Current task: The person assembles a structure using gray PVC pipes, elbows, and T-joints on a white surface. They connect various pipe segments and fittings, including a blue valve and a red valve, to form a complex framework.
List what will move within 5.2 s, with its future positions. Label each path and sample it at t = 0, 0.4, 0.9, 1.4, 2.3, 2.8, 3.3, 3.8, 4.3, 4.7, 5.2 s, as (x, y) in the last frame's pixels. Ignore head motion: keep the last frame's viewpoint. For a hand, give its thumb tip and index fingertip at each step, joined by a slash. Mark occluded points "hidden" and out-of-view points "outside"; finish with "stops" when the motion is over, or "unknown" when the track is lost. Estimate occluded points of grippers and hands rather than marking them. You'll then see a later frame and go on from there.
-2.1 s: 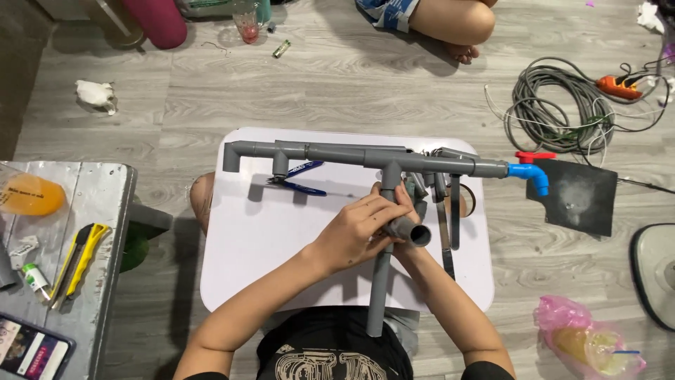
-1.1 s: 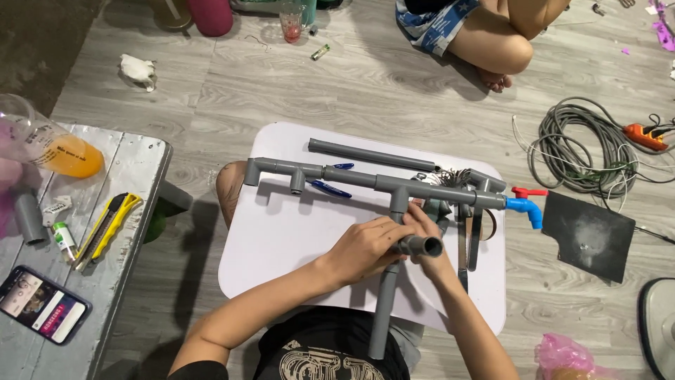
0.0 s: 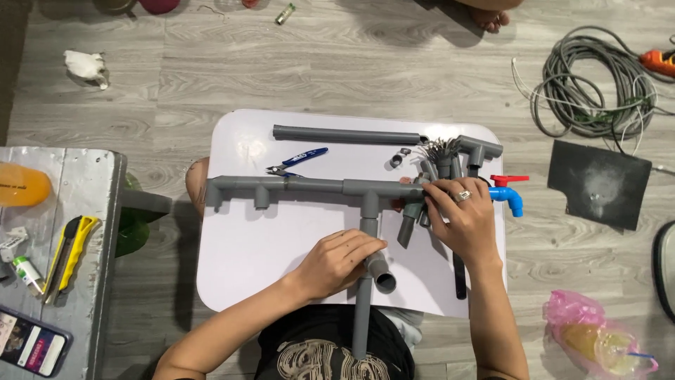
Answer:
gray PVC pipe frame with blue tap: (370, 196) (339, 180) (347, 173) (358, 173) (358, 171) (347, 170) stops
ball valve with red handle and pipe stub: (412, 208) (412, 208) (414, 205) (421, 217) (416, 228) (394, 216) (368, 218) (366, 222) (368, 221) (370, 222) (374, 221)
left hand: (370, 253)/(384, 243) (346, 236)/(354, 224) (351, 228)/(359, 211) (366, 225)/(372, 203) (369, 231)/(369, 201) (387, 222)/(384, 196) (379, 222)/(385, 199) (366, 211)/(390, 213) (362, 216)/(389, 213) (363, 219)/(391, 214) (366, 222)/(394, 206)
right hand: (427, 192)/(422, 184) (419, 219)/(433, 212) (401, 232)/(416, 219) (411, 246)/(424, 230) (422, 233)/(409, 226) (403, 226)/(417, 181) (374, 223)/(384, 183) (364, 227)/(368, 188) (362, 227)/(367, 189) (360, 229)/(370, 192) (363, 233)/(373, 191)

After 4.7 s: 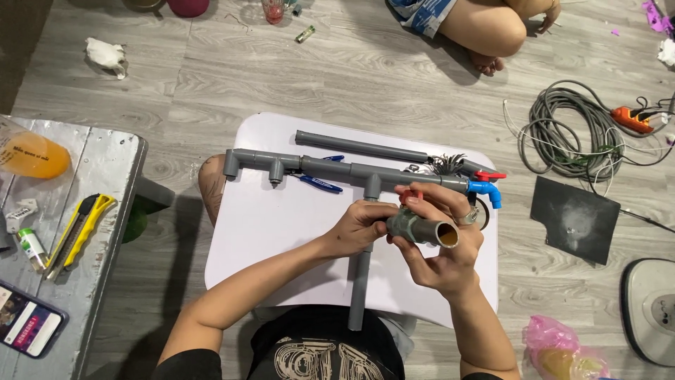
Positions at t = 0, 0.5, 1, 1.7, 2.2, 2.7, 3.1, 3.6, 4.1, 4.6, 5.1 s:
gray PVC pipe frame with blue tap: (373, 180) (373, 182) (375, 184) (373, 184) (368, 183) (369, 186) (370, 186) (370, 186) (370, 186) (357, 189) (353, 190)
ball valve with red handle and pipe stub: (409, 223) (410, 224) (415, 227) (416, 241) stops
long gray slotted pipe: (363, 148) (363, 148) (363, 148) (363, 148) (363, 151) (372, 154) (372, 158) (393, 168) (391, 161) (344, 142) (361, 149)
left hand: (386, 226)/(409, 225) (389, 229)/(414, 217) (388, 226)/(408, 222) (345, 152)/(357, 155) (331, 150)/(322, 155) (319, 147)/(323, 144) (322, 142)/(321, 148) (331, 150)/(335, 141) (332, 149)/(334, 135) (285, 130)/(284, 119) (327, 179)/(328, 163)
right hand: (389, 232)/(405, 198) (391, 236)/(407, 197) (391, 234)/(409, 193) (457, 177)/(460, 163) (413, 183)/(412, 183) (423, 184)/(422, 180) (423, 183)/(429, 166) (461, 186)/(456, 175) (447, 180)/(454, 173) (462, 176)/(484, 165) (472, 187)/(472, 175)

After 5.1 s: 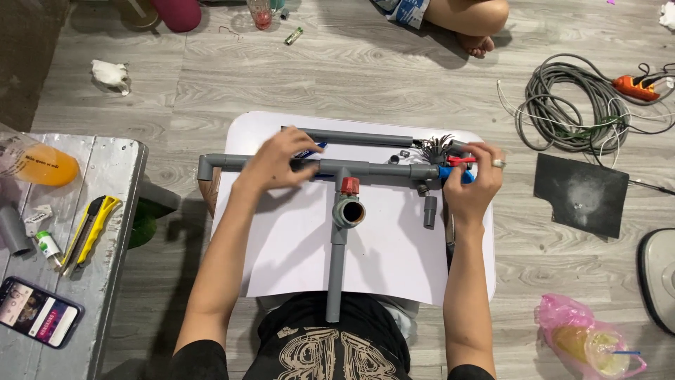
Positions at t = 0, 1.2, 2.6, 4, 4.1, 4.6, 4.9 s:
gray PVC pipe frame with blue tap: (343, 175) (352, 175) (367, 179) (373, 177) stops
short gray pipe piece: hidden (410, 198) hidden (384, 203) stops
left hand: (318, 167)/(317, 152) (344, 175)/(342, 160) (358, 178)/(356, 162) (365, 175)/(365, 158) (364, 176)/(364, 155) (289, 148)/(285, 147) (314, 150)/(309, 145)
right hand: (461, 162)/(459, 150) (408, 212)/(417, 208) (462, 224)/(469, 222) (446, 196)/(452, 186) (449, 174)/(454, 164) (429, 169)/(444, 170) (425, 161)/(442, 167)

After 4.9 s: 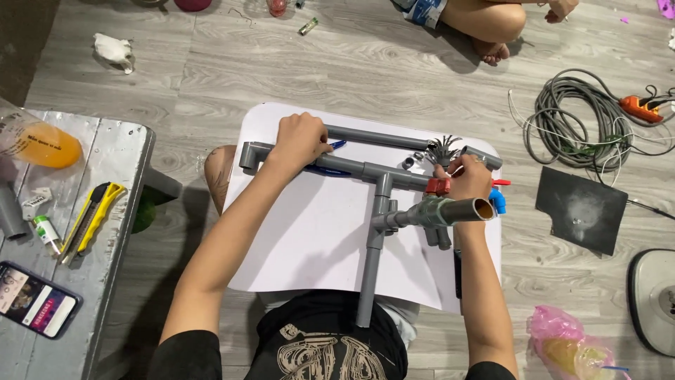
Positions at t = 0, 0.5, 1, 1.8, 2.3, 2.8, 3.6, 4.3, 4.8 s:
blue-handled cutting pliers: (327, 157) (338, 149) (350, 146) (376, 155) (367, 151) stops
gray pipe piece with frayed end: (444, 154) (429, 154) (435, 151) (434, 154) (412, 145) (375, 151) (265, 203) (221, 189) (229, 183)
left hand: (325, 149)/(320, 143) (335, 150)/(340, 134) (351, 133)/(352, 126) (387, 153)/(378, 138) (363, 145)/(386, 137) (365, 160)/(375, 143) (280, 189)/(276, 184) (228, 195)/(219, 186) (230, 191)/(223, 180)
right hand: (435, 169)/(452, 176) (429, 165)/(434, 179) (433, 160)/(435, 175) (432, 164)/(436, 180) (414, 156)/(424, 168) (378, 159)/(388, 131) (425, 153)/(426, 140) (253, 185)/(242, 164) (238, 157)/(238, 143)

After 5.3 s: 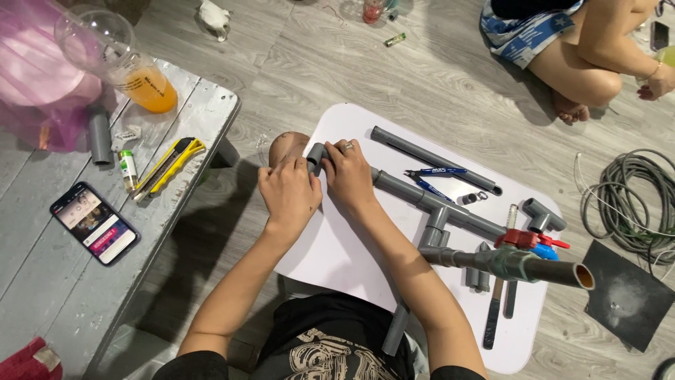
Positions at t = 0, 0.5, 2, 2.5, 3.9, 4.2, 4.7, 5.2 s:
gray pipe piece with frayed end: (310, 169) (327, 168) hidden hidden (358, 178) (358, 178) (357, 179) (338, 209)
left hand: (309, 175)/(304, 169) (313, 178)/(309, 169) (315, 173)/(313, 165) (323, 175)/(314, 157) (309, 172)/(318, 159) (310, 171)/(320, 159) (313, 173)/(325, 162) (258, 158)/(257, 144)

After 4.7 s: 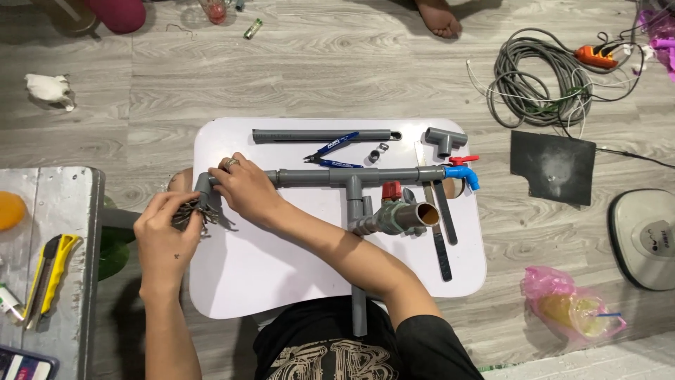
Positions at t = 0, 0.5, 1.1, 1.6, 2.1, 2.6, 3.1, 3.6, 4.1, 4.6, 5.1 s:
gray PVC pipe frame with blue tap: (353, 185) (350, 191) (346, 194) (346, 199) (346, 199) (356, 201) (360, 202) (384, 165) (397, 142) (403, 140) (418, 132)
gray pipe piece with frayed end: (196, 210) (177, 254) stops
short gray pipe piece: (367, 206) (367, 206) (367, 206) (367, 206) (367, 206) (367, 206) (367, 206) (367, 206) (367, 206) (367, 206) (245, 184)
left hand: (196, 211)/(199, 195) (127, 226)/(115, 213) (152, 205)/(157, 228) (192, 251)/(194, 265) (140, 271)/(154, 264) (218, 203)/(209, 196) (214, 200)/(209, 189) (271, 170)/(273, 155) (294, 151)/(295, 148) (301, 147)/(299, 153) (238, 194)/(230, 184)
right hand: (219, 187)/(214, 172) (221, 196)/(216, 177) (214, 202)/(212, 185) (266, 271)/(261, 264) (371, 245)/(390, 217) (353, 247)/(362, 235) (360, 243)/(365, 237) (392, 213)/(400, 205) (401, 185)/(410, 174) (411, 187)/(417, 179) (431, 171)/(439, 162)

